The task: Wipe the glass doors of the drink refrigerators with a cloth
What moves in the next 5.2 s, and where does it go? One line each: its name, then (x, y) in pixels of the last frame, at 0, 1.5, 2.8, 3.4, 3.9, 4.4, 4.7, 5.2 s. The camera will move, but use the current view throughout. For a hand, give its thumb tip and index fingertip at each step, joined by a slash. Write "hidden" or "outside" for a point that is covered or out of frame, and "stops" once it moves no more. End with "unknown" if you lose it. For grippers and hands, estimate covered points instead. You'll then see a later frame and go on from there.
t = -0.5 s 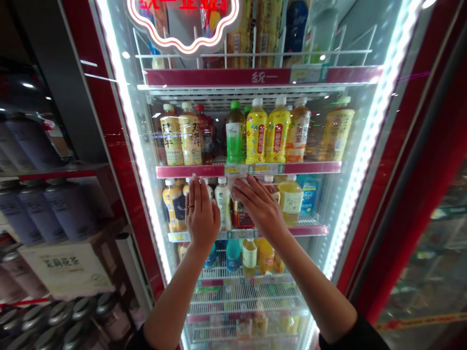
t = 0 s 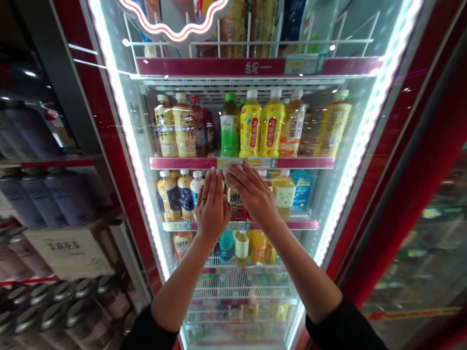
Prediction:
small white wiping cloth: (232, 170) (264, 169) (294, 177) (306, 172) (316, 177) (305, 180) (334, 160) (347, 163)
left hand: (221, 196)/(219, 175) (239, 199)/(233, 179) (244, 197)/(239, 175) (269, 196)/(270, 173) stops
right hand: (240, 186)/(224, 174) (266, 187)/(263, 170) (295, 191)/(284, 180) (310, 188)/(300, 171) (317, 194)/(309, 178) (310, 196)/(300, 183) (331, 177)/(330, 156) (343, 180)/(339, 161)

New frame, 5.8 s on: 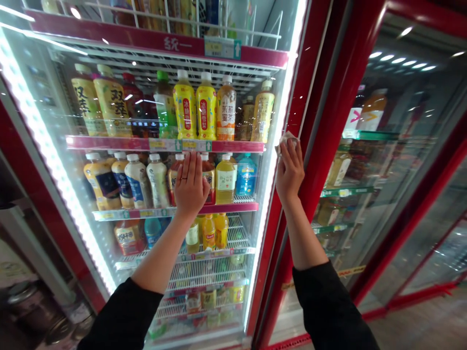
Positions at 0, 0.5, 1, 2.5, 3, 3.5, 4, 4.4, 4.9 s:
small white wiping cloth: (286, 142) (287, 145) (280, 158) (273, 175) (263, 165) (260, 157) (250, 151) (252, 157) (243, 160)
left hand: (202, 178)/(199, 154) (204, 178)/(200, 154) (244, 179)/(250, 156) (245, 179)/(250, 159) (242, 181)/(249, 160) (227, 187)/(236, 166) (221, 193)/(229, 173) (213, 193)/(219, 173) (181, 191)/(184, 170)
right hand: (283, 158)/(279, 140) (285, 162)/(280, 143) (283, 174)/(275, 157) (275, 190)/(271, 176) (266, 181)/(257, 164) (262, 174)/(252, 158) (252, 168)/(242, 149) (252, 173)/(245, 154) (245, 175)/(236, 157)

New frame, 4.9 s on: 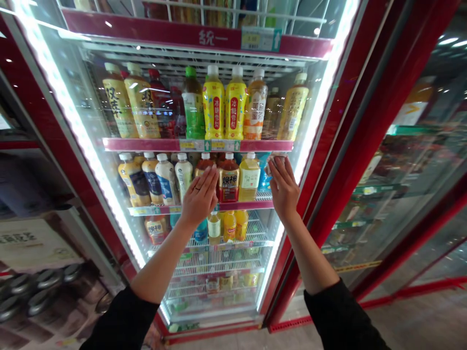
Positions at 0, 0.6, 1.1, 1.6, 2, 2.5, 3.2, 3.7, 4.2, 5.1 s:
small white wiping cloth: (275, 161) (257, 156) (242, 166) (222, 167) (213, 161) (214, 159) (224, 167) (218, 162) (212, 162) (195, 158)
left hand: (212, 192)/(219, 173) (205, 194)/(214, 177) (178, 192)/(183, 174) (179, 193)/(181, 176) (178, 194)/(180, 176) (180, 192)/(179, 175) (216, 177)/(225, 164) (212, 179)/(224, 160) (213, 178)/(216, 159) (194, 174)/(199, 156)
right hand: (275, 176)/(269, 159) (259, 171)/(252, 153) (245, 182)/(236, 167) (226, 182)/(214, 169) (219, 177)/(204, 162) (220, 176)/(205, 158) (235, 186)/(229, 169) (231, 187)/(231, 167) (229, 186)/(232, 167) (223, 186)/(234, 165)

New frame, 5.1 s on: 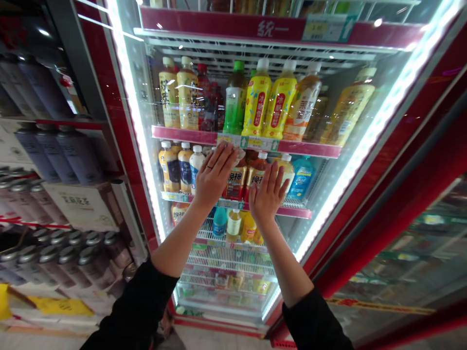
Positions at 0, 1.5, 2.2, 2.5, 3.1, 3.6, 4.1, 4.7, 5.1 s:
small white wiping cloth: (233, 153) (211, 153) (189, 159) (183, 156) (164, 154) (149, 148) (149, 148) (132, 146) (120, 133)
left hand: (228, 168)/(239, 150) (205, 168)/(216, 153) (184, 173)/(192, 158) (180, 172)/(188, 154) (172, 169)/(164, 150) (157, 165)/(150, 145) (160, 165)/(152, 144) (143, 162)/(130, 135) (133, 151)/(122, 123)
right hand: (253, 184)/(269, 165) (226, 194)/(228, 176) (217, 195)/(234, 179) (216, 194)/(234, 180) (198, 190)/(200, 172) (195, 189)/(194, 173) (194, 189)/(192, 174) (198, 193)/(193, 175) (187, 190)/(189, 171)

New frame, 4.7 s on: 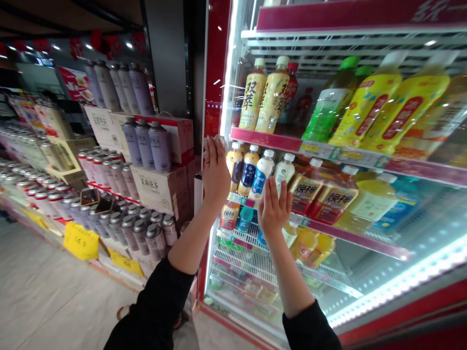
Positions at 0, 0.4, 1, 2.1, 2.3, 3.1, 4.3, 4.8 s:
small white wiping cloth: (217, 145) (210, 132) (207, 160) (210, 165) (211, 172) (221, 177) (227, 171) (234, 170)
left hand: (221, 161)/(219, 135) (216, 150)/(215, 123) (208, 169)/(209, 147) (203, 180)/(202, 159) (203, 180)/(205, 161) (201, 180)/(205, 163) (207, 173)/(210, 154) (213, 175)/(217, 160)
right hand: (264, 198)/(266, 181) (256, 194)/(266, 176) (213, 162)/(216, 143) (218, 170)/(213, 159) (211, 184)/(211, 173) (226, 183)/(215, 174) (231, 179)/(219, 165) (242, 178)/(229, 163)

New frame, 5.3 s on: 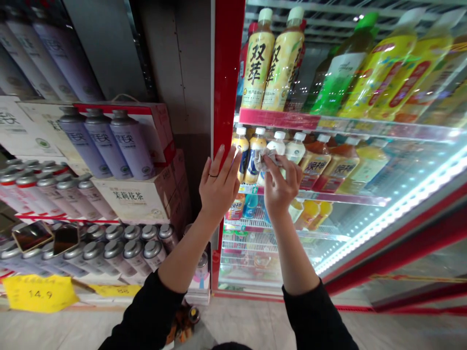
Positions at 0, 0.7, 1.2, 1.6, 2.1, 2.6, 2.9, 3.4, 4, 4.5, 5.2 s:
small white wiping cloth: (265, 160) (251, 175) (256, 174) (267, 162) (277, 160) (291, 160) (290, 181) (292, 180) (303, 179) (307, 181) (336, 183)
left hand: (232, 175)/(242, 152) (233, 180)/(241, 156) (231, 181)/(240, 158) (246, 176)/(259, 148) (250, 174)/(266, 149) (254, 180)/(276, 159) (253, 180)/(276, 159) (252, 179)/(276, 160) (265, 181)/(281, 159) (288, 182)/(297, 153) (287, 181)/(301, 152)
right hand: (271, 169)/(264, 154) (256, 183)/(248, 171) (261, 181)/(256, 170) (271, 170)/(266, 155) (279, 169)/(274, 153) (291, 169)/(287, 154) (291, 190)/(290, 179) (292, 188)/(291, 179) (306, 186)/(300, 177) (309, 189)/(306, 181) (332, 190)/(344, 183)

